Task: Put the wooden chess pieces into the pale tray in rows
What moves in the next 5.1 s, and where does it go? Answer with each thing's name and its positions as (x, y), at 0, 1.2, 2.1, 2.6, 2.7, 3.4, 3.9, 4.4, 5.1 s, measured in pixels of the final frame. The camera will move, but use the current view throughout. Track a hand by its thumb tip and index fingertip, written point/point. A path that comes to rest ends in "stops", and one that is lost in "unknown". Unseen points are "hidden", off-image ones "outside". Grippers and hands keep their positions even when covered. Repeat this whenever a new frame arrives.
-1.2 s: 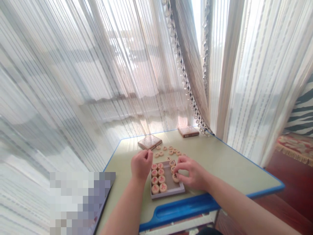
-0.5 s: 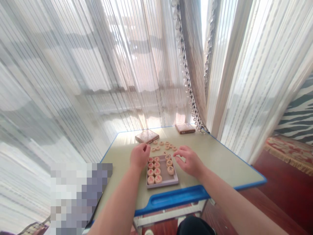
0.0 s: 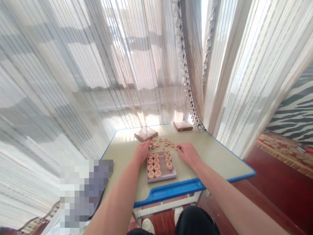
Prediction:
right hand: (180, 149)/(177, 147) (184, 146)/(179, 143) (178, 141)/(177, 145) (175, 148)/(171, 147) (175, 148)/(170, 147) (169, 139)/(166, 135) (167, 142)/(165, 141) (174, 139)/(170, 140) (174, 140)/(170, 140)

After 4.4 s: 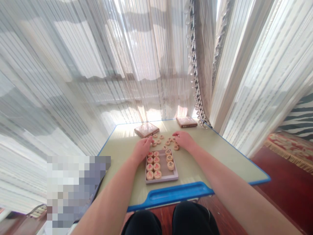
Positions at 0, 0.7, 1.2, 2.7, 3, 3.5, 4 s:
round wooden chess piece with black character: hidden hidden (169, 144) (171, 172) (171, 172) (170, 174) (172, 176)
left hand: (152, 137)/(154, 143) (150, 136)/(153, 142) (150, 135)/(153, 142) (159, 144)/(157, 146) (160, 147)/(159, 147) (160, 146)/(158, 148) (159, 146)/(157, 150)
right hand: (176, 136)/(172, 137) (176, 138)/(171, 138) (169, 145)/(167, 144) (174, 178)/(171, 171) (173, 177)/(171, 171) (173, 179)/(169, 177) (172, 182)/(168, 178)

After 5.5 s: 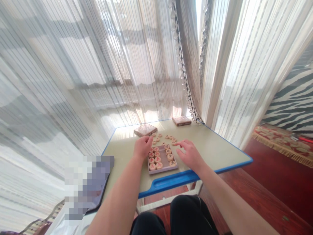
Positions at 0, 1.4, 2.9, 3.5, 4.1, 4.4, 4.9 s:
round wooden chess piece with black character: hidden (165, 138) (172, 159) (173, 162) stops
left hand: (153, 137)/(152, 144) (142, 130)/(153, 135) (148, 132)/(155, 139) (149, 133)/(155, 140) (150, 133)/(156, 140) (149, 132)/(156, 141) (149, 132)/(155, 143)
right hand: (179, 149)/(174, 145) (165, 138)/(164, 136) (174, 162)/(170, 158) (175, 165)/(171, 164) (181, 161)/(174, 162) (179, 163)/(172, 164) (168, 137)/(164, 138)

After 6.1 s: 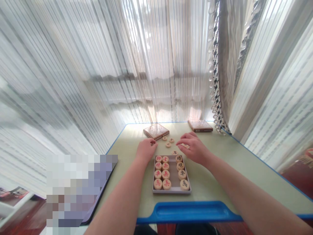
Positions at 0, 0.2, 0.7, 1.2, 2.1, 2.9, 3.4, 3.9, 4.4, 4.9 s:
round wooden chess piece with black character: (154, 143) (153, 141) (171, 142) (173, 144) (172, 159) (173, 161) (173, 161) (172, 161) (172, 161) hidden
round wooden chess piece with black character: (175, 153) (175, 153) (175, 153) (175, 153) (175, 153) (175, 153) (175, 153) (175, 153) (176, 150) (172, 159)
left hand: (157, 144)/(156, 143) (158, 144)/(157, 139) (172, 144)/(168, 143) (171, 143)/(169, 141) (160, 135)/(159, 138) (162, 135)/(161, 139) (161, 135)/(160, 139) (160, 139)/(159, 145) stops
right hand: (179, 145)/(176, 146) (179, 145)/(176, 146) (173, 149)/(170, 145) (174, 146)/(172, 145) (173, 161)/(171, 157) (174, 161)/(170, 160) (174, 160)/(170, 157) (184, 150)/(176, 148) (177, 153)/(172, 146) (175, 160)/(169, 158)

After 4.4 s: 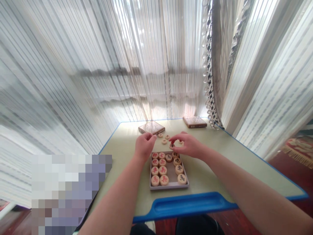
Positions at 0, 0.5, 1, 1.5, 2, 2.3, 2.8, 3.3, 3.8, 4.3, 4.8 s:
round wooden chess piece with black character: (172, 146) (168, 156) stops
round wooden chess piece with black character: hidden hidden hidden (175, 144) (172, 146) (170, 165) stops
left hand: (156, 136)/(154, 142) (157, 138)/(156, 143) (159, 144)/(160, 149) (157, 144)/(159, 148) (156, 144)/(158, 148) (157, 143)/(158, 148) (159, 140)/(159, 148) (159, 143)/(160, 148) stops
right hand: (173, 149)/(168, 143) (171, 156)/(166, 154) (173, 140)/(170, 139) (173, 145)/(171, 136) (174, 150)/(169, 146) (174, 166)/(170, 166) (173, 162)/(172, 165) (172, 164)/(173, 167) (169, 160)/(175, 164) (168, 156)/(170, 155) (185, 149)/(181, 142)

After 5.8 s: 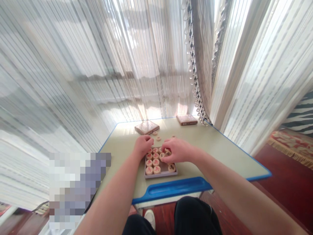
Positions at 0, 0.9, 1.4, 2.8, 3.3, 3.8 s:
round wooden chess piece with black character: hidden hidden (181, 139) (163, 166) stops
right hand: (164, 159)/(164, 154) (163, 159)/(164, 155) (179, 141)/(178, 138) (163, 170)/(167, 166) (165, 170)/(165, 168) (164, 169)/(169, 167)

